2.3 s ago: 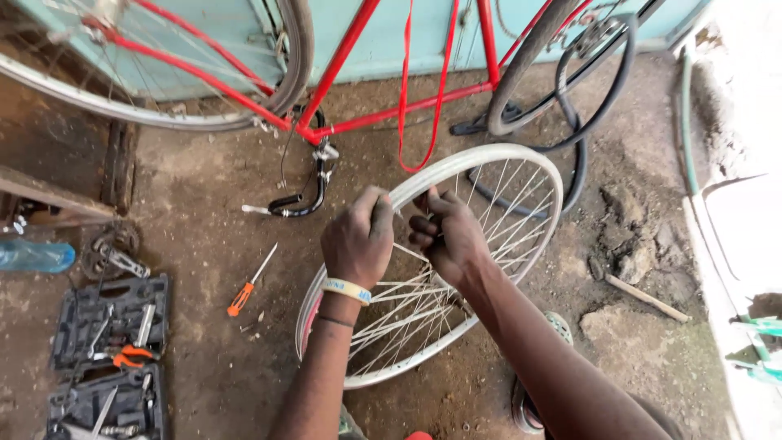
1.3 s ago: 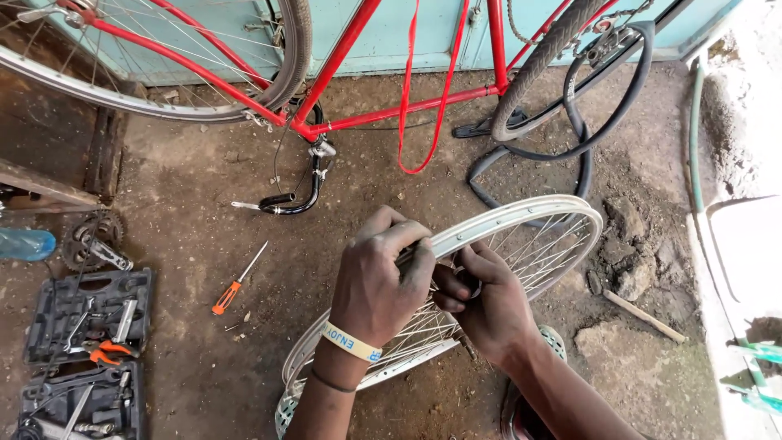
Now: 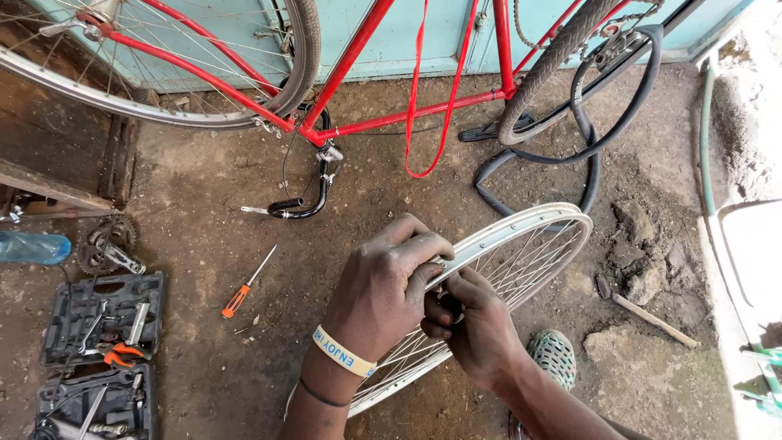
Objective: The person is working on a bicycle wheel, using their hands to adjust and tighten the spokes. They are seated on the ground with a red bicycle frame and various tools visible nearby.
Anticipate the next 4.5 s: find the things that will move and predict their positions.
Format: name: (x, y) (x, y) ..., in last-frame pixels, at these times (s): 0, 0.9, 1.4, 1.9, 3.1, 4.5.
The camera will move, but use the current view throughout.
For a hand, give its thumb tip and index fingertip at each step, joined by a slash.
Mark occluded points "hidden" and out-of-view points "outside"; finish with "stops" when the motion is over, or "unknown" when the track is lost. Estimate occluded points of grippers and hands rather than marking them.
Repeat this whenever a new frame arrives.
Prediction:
silver spoked bicycle wheel without tire: (437, 312) (452, 312) (454, 312) (453, 313) (433, 296) (441, 290)
left hand: (432, 262)/(449, 258) (439, 273)/(462, 272) (442, 268)/(457, 273) (454, 267)/(468, 261) (399, 226)/(399, 233) (435, 249)/(435, 252)
right hand: (442, 283)/(444, 283) (444, 274)/(443, 287) (447, 282)/(447, 294) (448, 280)/(450, 290) (447, 272)/(428, 276) (435, 267)/(427, 273)

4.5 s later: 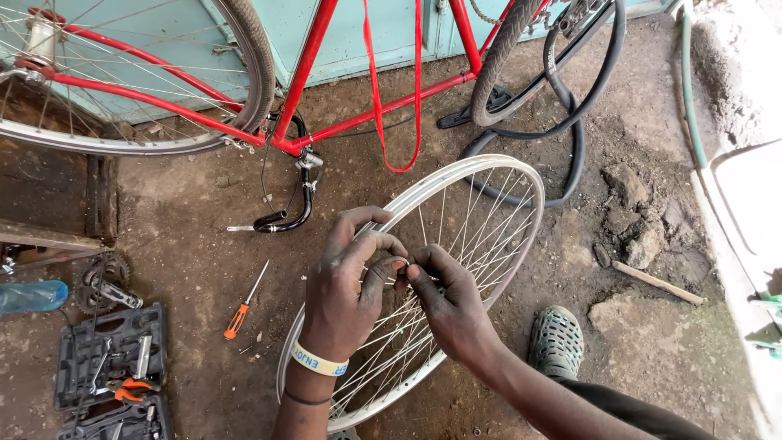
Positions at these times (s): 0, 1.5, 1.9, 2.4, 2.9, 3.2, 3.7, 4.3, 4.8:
left hand: (397, 254)/(399, 257) (394, 258)/(411, 255) (406, 258)/(411, 259) (403, 260)/(407, 264) (408, 261)/(401, 265) (394, 262)/(420, 253) (394, 256)/(420, 246) (413, 256)/(403, 261) (398, 257)/(425, 253)

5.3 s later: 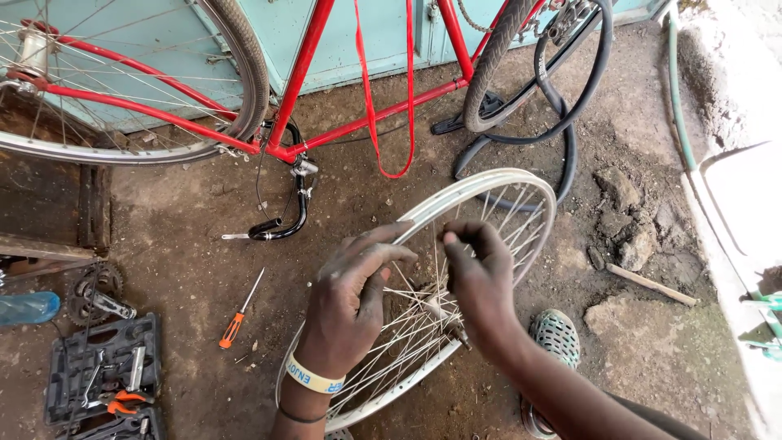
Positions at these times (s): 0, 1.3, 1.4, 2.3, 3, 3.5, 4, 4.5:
silver spoked bicycle wheel without tire: (418, 301) (443, 314) (444, 318) (423, 317) (426, 323) (432, 321) (424, 313) (427, 312)
small round metal spoke wrench: hidden (477, 287) (471, 293) (466, 323) (455, 333) (455, 328) (448, 327) (446, 325)
left hand: (385, 261)/(416, 259) (445, 288)/(445, 276) (441, 278)/(447, 270) (414, 290)/(425, 284) (425, 303)/(441, 297) (431, 289)/(442, 289) (415, 285)/(440, 285) (431, 281)/(438, 291)
right hand: (448, 242)/(445, 235) (467, 258)/(457, 250) (466, 262)/(454, 267) (452, 281)/(446, 289) (442, 284)/(444, 301) (441, 293)/(427, 296) (437, 301)/(436, 300) (438, 274)/(436, 310)

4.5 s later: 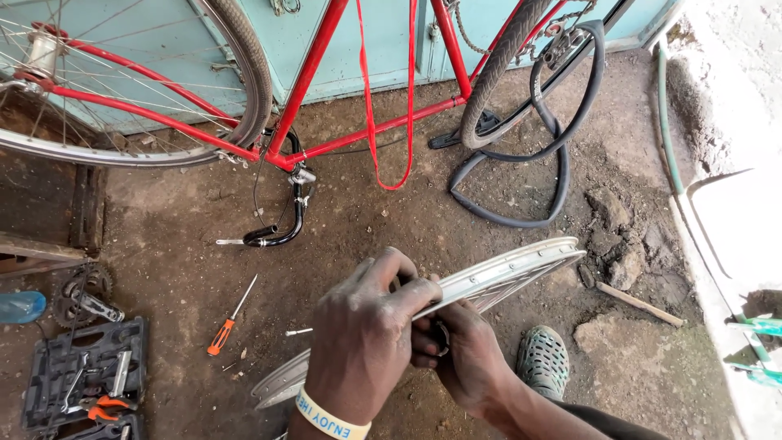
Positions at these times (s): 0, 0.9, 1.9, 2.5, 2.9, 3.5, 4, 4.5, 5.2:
silver spoked bicycle wheel without tire: (419, 321) (416, 324) (403, 290) (414, 297) (411, 291) (415, 289) (412, 293) (398, 278) (403, 273)
small round metal spoke wrench: (437, 336) (432, 337) (409, 306) (420, 308) (422, 307) (430, 306) (428, 321) hidden hidden
left hand: (423, 291)/(431, 301) (412, 297)/(418, 299) (385, 259)/(391, 268) (406, 270)/(421, 264) (418, 264)/(425, 264) (417, 262)/(438, 259) (418, 260)/(416, 261) (400, 262)/(400, 265) (403, 260)/(410, 262)
right hand: (431, 285)/(428, 321) (418, 299)/(426, 318) (398, 272)/(396, 274) (411, 264)/(411, 278) (419, 252)/(417, 274) (417, 279)/(425, 280) (413, 278)/(420, 290) (411, 275)/(394, 285) (402, 275)/(395, 285)

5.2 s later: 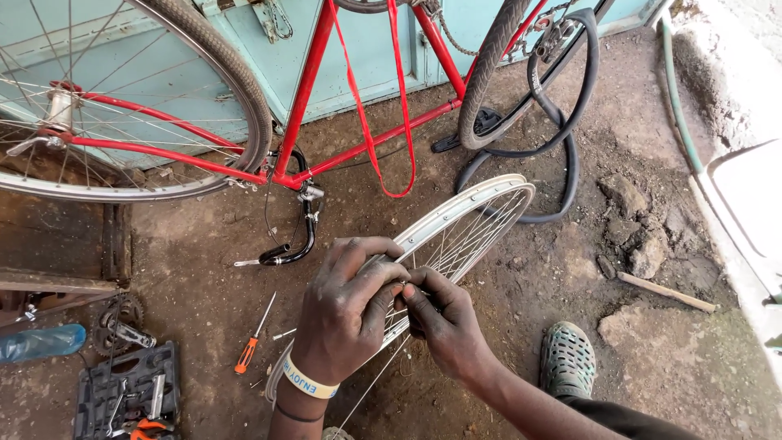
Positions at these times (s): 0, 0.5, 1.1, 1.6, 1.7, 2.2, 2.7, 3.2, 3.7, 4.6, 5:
silver spoked bicycle wheel without tire: (402, 287) (401, 284) (405, 283) (402, 284) (404, 284) (405, 285) (401, 282) (403, 288) (400, 289) (405, 300) (406, 304)
left hand: (397, 276)/(405, 277) (401, 274)/(408, 278) (410, 283)/(429, 270) (410, 274)/(400, 281) (409, 277)/(418, 279) (411, 281)/(426, 262) (412, 283)/(401, 276) (407, 277)/(406, 283) (381, 285)/(428, 269) (399, 263)/(399, 264) (372, 282)/(403, 268)
right hand: (403, 288)/(398, 297) (403, 289)/(394, 295) (405, 286)/(392, 288) (403, 286)/(395, 297) (403, 288)/(394, 294) (408, 286)/(394, 289) (409, 288)/(399, 295) (406, 288)/(398, 296) (409, 290)/(398, 288) (424, 267)/(430, 281) (403, 282)/(396, 290)

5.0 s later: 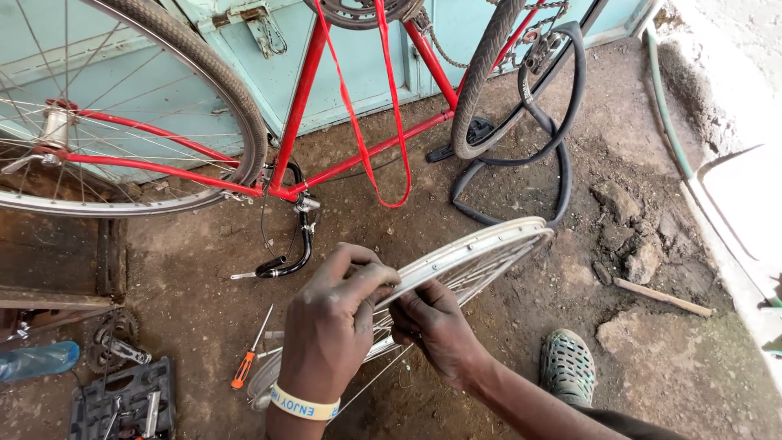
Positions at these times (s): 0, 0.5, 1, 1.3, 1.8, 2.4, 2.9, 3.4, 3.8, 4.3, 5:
silver spoked bicycle wheel without tire: (401, 313) (401, 315) (404, 304) (405, 307) (410, 313) stops
small round metal spoke wrench: hidden hidden hidden (424, 318) (430, 316) (439, 321) (440, 321) (439, 319) (442, 323) stops
left hand: (366, 292)/(397, 278) (368, 297)/(395, 287) (379, 297)/(386, 266) (385, 294)/(393, 273) (405, 307)/(413, 285) (411, 308)/(418, 286) (413, 290)/(411, 286) (418, 294)/(418, 283) (429, 295)/(423, 284) (419, 289)/(428, 291) (409, 284)/(415, 287)
right hand: (398, 292)/(391, 299) (399, 289)/(393, 300) (402, 284)/(405, 278) (406, 289)/(399, 282) (416, 284)/(409, 284) (427, 281)/(433, 286) (428, 292)/(427, 291) (425, 291)/(421, 285) (425, 296)/(424, 293) (437, 272)/(430, 292) (428, 294)/(425, 291)

